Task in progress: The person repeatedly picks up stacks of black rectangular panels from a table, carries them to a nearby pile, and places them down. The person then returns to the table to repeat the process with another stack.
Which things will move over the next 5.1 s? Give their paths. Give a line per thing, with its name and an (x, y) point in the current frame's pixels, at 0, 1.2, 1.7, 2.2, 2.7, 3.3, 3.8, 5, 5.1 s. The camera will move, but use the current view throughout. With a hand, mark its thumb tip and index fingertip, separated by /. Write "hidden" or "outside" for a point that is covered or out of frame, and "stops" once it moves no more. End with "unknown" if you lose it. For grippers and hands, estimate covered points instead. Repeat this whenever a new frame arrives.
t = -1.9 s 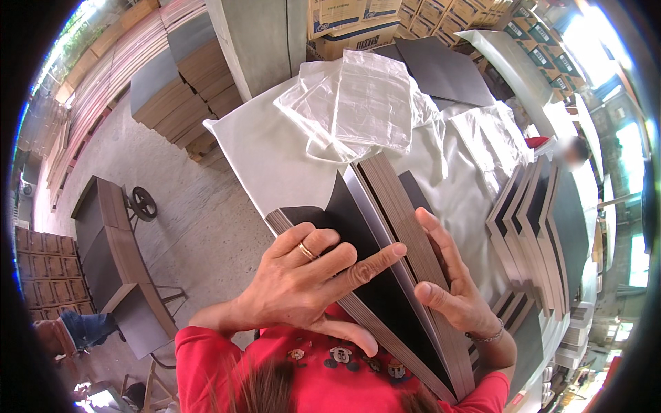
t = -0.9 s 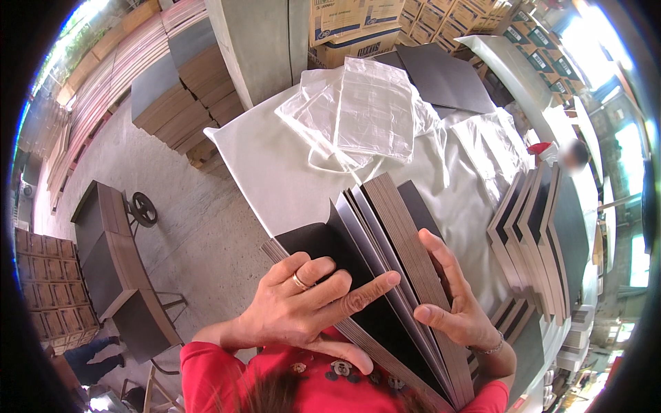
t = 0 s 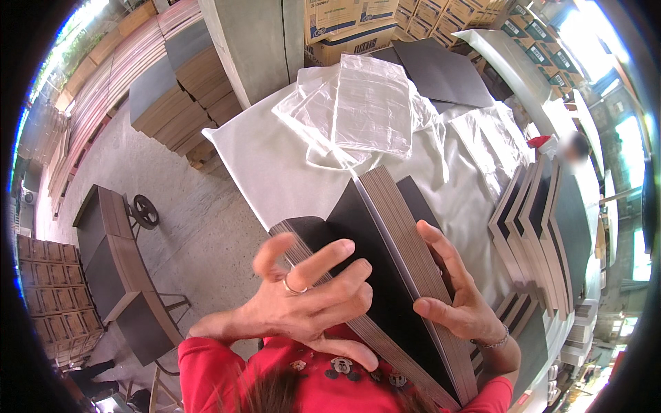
stack of black panels: (387, 287) (383, 296) (383, 296) (389, 292) (390, 293) (386, 297) (389, 295) (389, 301) (389, 302)
left hand: (374, 359)/(365, 292) (365, 365)/(388, 268) (365, 365)/(386, 270) (381, 359)/(377, 284) (377, 365)/(403, 254) (367, 370)/(393, 264) (373, 370)/(379, 276) (371, 369)/(394, 268) (371, 369)/(393, 269)
right hand: (415, 307)/(419, 227) (416, 305)/(419, 227) (416, 305)/(419, 226) (421, 300)/(419, 227) stops

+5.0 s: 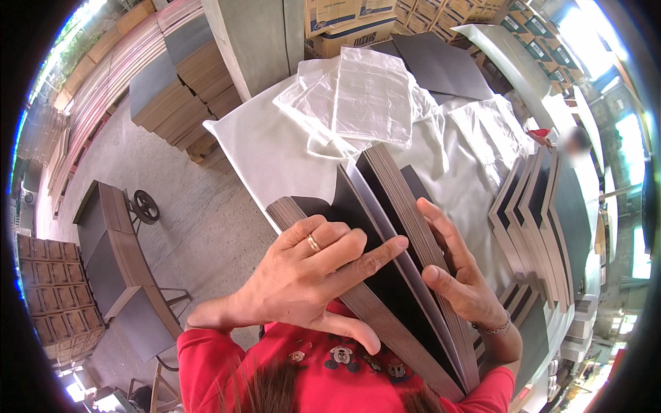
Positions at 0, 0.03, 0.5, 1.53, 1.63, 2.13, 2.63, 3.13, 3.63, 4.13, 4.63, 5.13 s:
left hand: (376, 347)/(398, 238) (375, 347)/(397, 239) (388, 352)/(419, 228) (376, 345)/(402, 238) (375, 345)/(401, 240) (377, 347)/(402, 241) (380, 354)/(420, 229) (383, 350)/(410, 235) (382, 348)/(408, 235) (383, 344)/(396, 247) (390, 347)/(426, 228) (388, 342)/(417, 233)
right hand: (431, 269)/(423, 203) (430, 271)/(423, 204) (433, 266)/(427, 201) (434, 264)/(423, 200) (434, 263)/(423, 201) (431, 266)/(421, 202) (436, 259)/(424, 201) stops

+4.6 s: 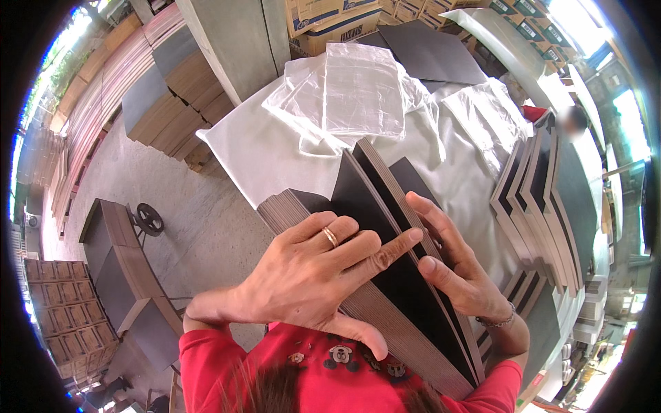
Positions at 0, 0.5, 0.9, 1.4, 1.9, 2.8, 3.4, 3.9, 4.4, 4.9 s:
stack of black panels: (390, 279) (389, 282) (388, 283) (392, 282) (394, 282) (389, 293) (396, 307) (408, 321) (419, 311) (452, 300)
thin stack of black panels: (408, 177) (408, 177) (408, 177) (408, 177) (408, 177) (408, 177) (435, 229) (457, 277) stops
left hand: (381, 353)/(411, 231) (379, 348)/(402, 237) (365, 352)/(399, 243) (379, 342)/(392, 246) (376, 351)/(409, 231) (379, 344)/(401, 237) (315, 247)/(361, 212) (314, 235)/(355, 177) (312, 171)/(321, 109) (363, 204)/(358, 171)
right hand: (424, 261)/(414, 197) (423, 261)/(414, 196) (424, 261)/(414, 196) (424, 262)/(414, 199) (431, 254)/(414, 199) (433, 251)/(424, 194) (485, 180)/(481, 163) outside/(467, 400) (423, 363)/(437, 353) (459, 369)/(472, 357)

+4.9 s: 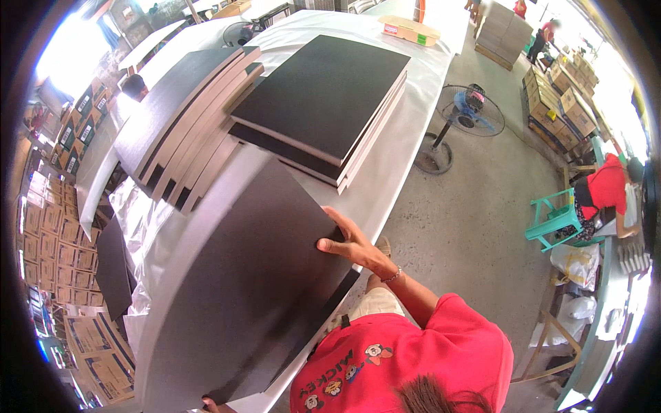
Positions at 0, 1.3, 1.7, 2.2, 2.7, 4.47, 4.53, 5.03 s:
stack of black panels: (243, 284) (328, 96) (324, 100) (303, 94) stops
thin stack of black panels: (346, 284) (346, 284) (346, 284) (346, 284) (251, 285) (269, 306) (257, 315) (254, 327)
left hand: (193, 388)/(189, 375) (243, 125)/(249, 140) (238, 133)/(245, 145) (226, 153)/(237, 161) (188, 318)/(187, 323) (231, 341)/(216, 346) (224, 348)/(210, 352) (269, 412)/(264, 408)
right hand: (319, 243)/(314, 210) (348, 45)/(348, 52) (342, 48)/(343, 56) (355, 30)/(358, 23) (291, 215)/(285, 200) (299, 236)/(297, 210) (299, 240)/(295, 213) (286, 342)/(262, 334)

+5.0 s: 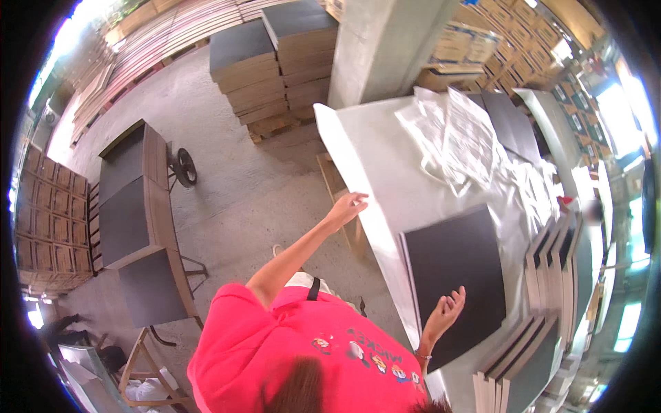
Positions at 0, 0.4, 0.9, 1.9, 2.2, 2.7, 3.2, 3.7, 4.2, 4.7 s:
stack of black panels: (240, 44) (240, 44) (240, 44) (232, 47) (232, 47) (231, 42) (231, 41) (232, 43) (228, 52) (239, 81)
left hand: (367, 204)/(367, 197) (238, 198)/(243, 199) (226, 157)/(230, 160) (167, 146)/(169, 150) (178, 153)/(181, 159) (178, 135)/(181, 139) (179, 150)/(182, 156) (182, 119)/(185, 123) (209, 56)/(209, 55) (201, 77)/(205, 78)
right hand: (443, 299)/(462, 288) (311, 194)/(313, 170) (274, 116)/(271, 109) (237, 79)/(241, 82) (244, 73)/(247, 80) (242, 65)/(246, 77) (243, 64)/(245, 78) (243, 75)/(243, 76) (236, 96)/(241, 101) (255, 121)/(259, 131)

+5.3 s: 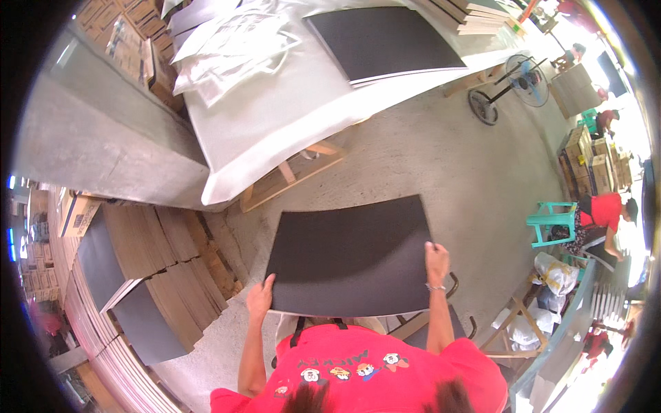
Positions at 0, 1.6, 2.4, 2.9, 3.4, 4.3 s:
stack of black panels: (351, 258) (387, 49) (384, 8) (409, 36) (413, 28) outside
left hand: (271, 276)/(266, 287) (330, 54)/(310, 68) (336, 9)/(318, 25) (377, 27)/(333, 25) (379, 47)/(339, 48) (422, 9)/outside
right hand: (429, 244)/(433, 250) (435, 41)/(437, 46) (454, 13)/(447, 17) (485, 36)/(474, 30) outside outside

